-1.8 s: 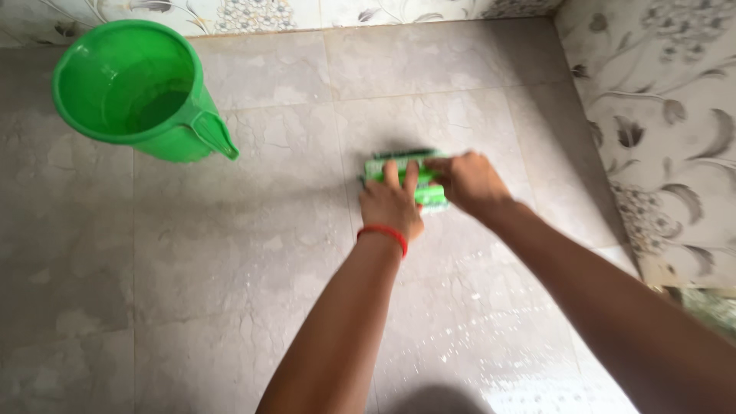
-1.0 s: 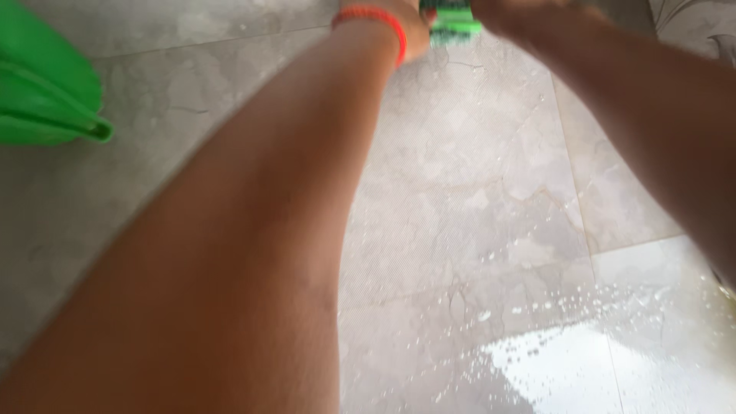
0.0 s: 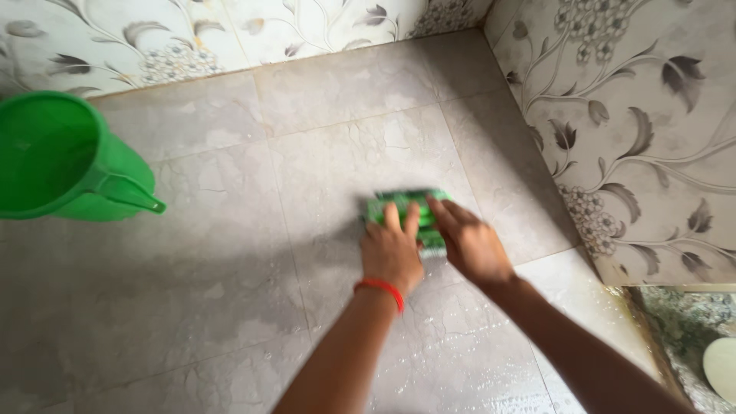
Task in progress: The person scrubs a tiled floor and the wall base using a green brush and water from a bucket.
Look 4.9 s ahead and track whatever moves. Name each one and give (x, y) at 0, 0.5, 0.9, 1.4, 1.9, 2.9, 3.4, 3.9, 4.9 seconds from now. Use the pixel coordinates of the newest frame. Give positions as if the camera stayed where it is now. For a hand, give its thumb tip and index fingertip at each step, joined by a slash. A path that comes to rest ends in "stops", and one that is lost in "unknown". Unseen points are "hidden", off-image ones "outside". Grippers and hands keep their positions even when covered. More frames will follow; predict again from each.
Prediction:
green scrub brush: (411, 221) (420, 151) (408, 58) (438, 117) (500, 237) (434, 43) (505, 210) (494, 106) (463, 121)
left hand: (417, 243)/(411, 203) (431, 176)/(430, 131) (418, 82)/(414, 36) (445, 141)/(446, 103) (501, 265)/(505, 226) (432, 77)/(435, 31) (500, 240)/(509, 200) (492, 130)/(506, 90) (466, 142)/(471, 106)
right hand: (441, 225)/(430, 198) (469, 157)/(449, 119) (448, 66)/(442, 31) (478, 127)/(472, 93) (537, 272)/(525, 227) (451, 58)/(456, 41) (533, 240)/(537, 196) (512, 129)/(522, 87) (484, 128)/(482, 113)

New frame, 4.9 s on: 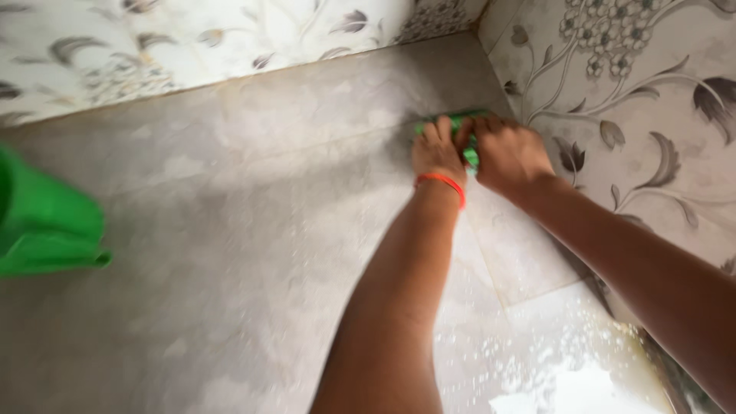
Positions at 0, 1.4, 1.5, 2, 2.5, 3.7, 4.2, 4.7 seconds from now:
green scrub brush: (458, 140) (187, 380) (249, 367) (536, 286) (532, 279) (403, 361) (427, 341) (445, 276)
left hand: (462, 160)/(466, 121) (166, 404)/(188, 344) (227, 393)/(254, 330) (493, 294)/(527, 252) (494, 294)/(514, 254) (396, 406)/(400, 355) (426, 368)/(418, 323) (453, 302)/(432, 252)
right hand: (481, 151)/(478, 135) (178, 404)/(180, 376) (248, 390)/(247, 360) (556, 301)/(567, 281) (553, 300)/(561, 281) (409, 404)/(433, 360) (482, 353)/(452, 320) (498, 279)/(469, 244)

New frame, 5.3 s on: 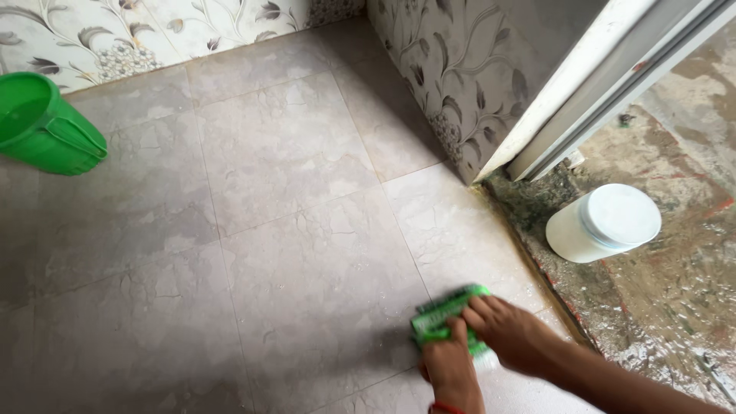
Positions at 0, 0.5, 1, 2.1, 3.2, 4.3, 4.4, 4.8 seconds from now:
green scrub brush: (455, 325) (426, 241) (376, 143) (425, 257) (406, 168) (425, 191) (418, 176) (413, 192)
left hand: (466, 358)/(442, 318) (441, 260)/(419, 237) (385, 171)/(369, 139) (420, 282)/(421, 250) (403, 197)/(392, 156) (403, 215)/(411, 178) (395, 201)/(406, 158) (393, 207)/(399, 171)
right hand: (497, 332)/(466, 320) (457, 238)/(438, 221) (403, 149)/(396, 120) (457, 279)/(436, 241) (438, 149)/(413, 143) (444, 186)/(437, 180) (435, 171)/(429, 163) (429, 186)/(423, 182)

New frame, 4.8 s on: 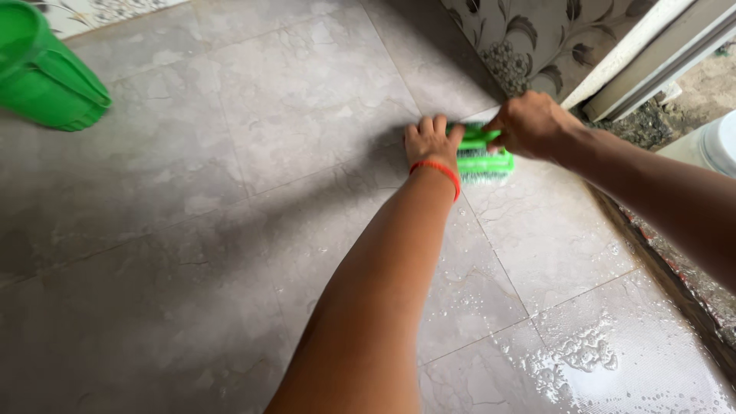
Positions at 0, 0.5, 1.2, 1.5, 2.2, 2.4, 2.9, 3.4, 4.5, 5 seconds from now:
green scrub brush: (471, 153) (412, 295) (343, 150) (356, 205) (360, 243) (349, 178) (340, 161) (365, 265) (298, 152) (332, 280)
left hand: (447, 172)/(455, 129) (392, 331)/(384, 283) (321, 189)/(325, 129) (332, 247)/(339, 182) (361, 273)/(347, 229) (351, 192)/(328, 162) (340, 180)/(320, 149) (363, 288)/(346, 245) (282, 175)/(274, 135) (275, 324)/(303, 280)
right hand: (494, 144)/(484, 140) (441, 292)/(430, 283) (370, 136)/(350, 133) (380, 193)/(370, 192) (406, 238)/(387, 220) (387, 176)/(368, 159) (362, 163)/(357, 152) (376, 265)/(370, 254) (341, 155)/(305, 117) (380, 271)/(334, 260)

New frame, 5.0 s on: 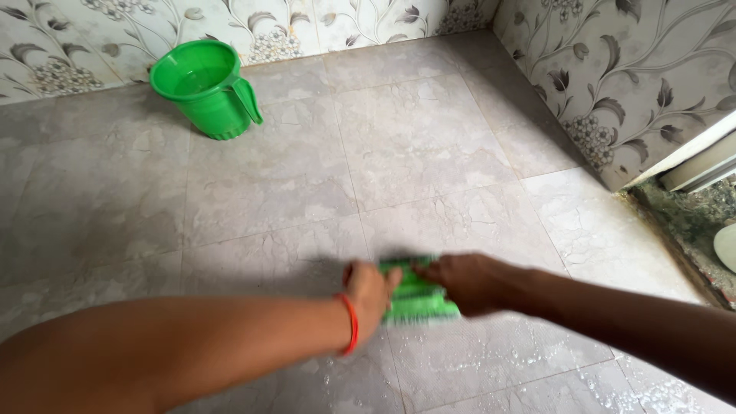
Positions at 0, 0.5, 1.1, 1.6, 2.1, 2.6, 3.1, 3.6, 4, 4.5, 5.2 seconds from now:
green scrub brush: (412, 291) (413, 321) (384, 219) (387, 244) (379, 251) (352, 193) (350, 193) (350, 199) (358, 277) (360, 301) (345, 335)
left hand: (354, 322)/(382, 288) (356, 357)/(382, 312) (332, 246)/(348, 209) (332, 271)/(363, 220) (359, 257)/(363, 237) (337, 221)/(344, 185) (347, 228)/(348, 188) (353, 229)/(351, 185) (351, 305)/(353, 265) (357, 332)/(355, 288) (341, 370)/(338, 320)
right hand: (461, 288)/(416, 273) (456, 314)/(407, 299) (426, 224)/(386, 187) (428, 246)/(388, 216) (420, 244)/(375, 221) (375, 209)/(354, 171) (359, 212)/(359, 176) (368, 216)/(366, 179) (363, 309)/(367, 266) (367, 331)/(369, 285) (356, 371)/(354, 317)

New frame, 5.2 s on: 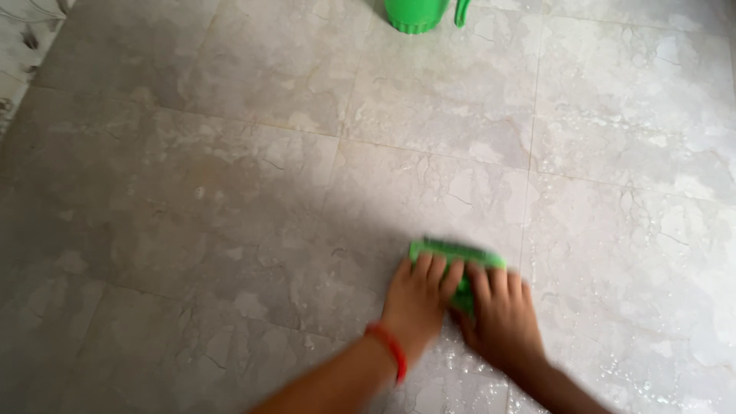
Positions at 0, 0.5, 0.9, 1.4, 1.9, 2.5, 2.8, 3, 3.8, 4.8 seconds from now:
green scrub brush: (455, 274) (449, 198) (452, 120) (446, 148) (439, 161) (447, 234) (457, 137) (454, 143) (429, 161) (424, 292)
left hand: (439, 301)/(455, 258) (443, 224)/(453, 181) (441, 162)/(452, 100) (438, 173)/(445, 125) (442, 188)/(441, 143) (434, 257)/(447, 220) (435, 169)/(460, 114) (433, 174)/(455, 116) (410, 181)/(429, 140) (407, 315)/(424, 275)
right hand: (454, 309)/(471, 263) (454, 231)/(470, 186) (455, 148)/(475, 105) (450, 179)/(466, 134) (448, 195)/(461, 152) (450, 269)/(466, 223) (457, 169)/(477, 121) (455, 177)/(473, 126) (426, 187)/(446, 143) (426, 330)/(438, 281)

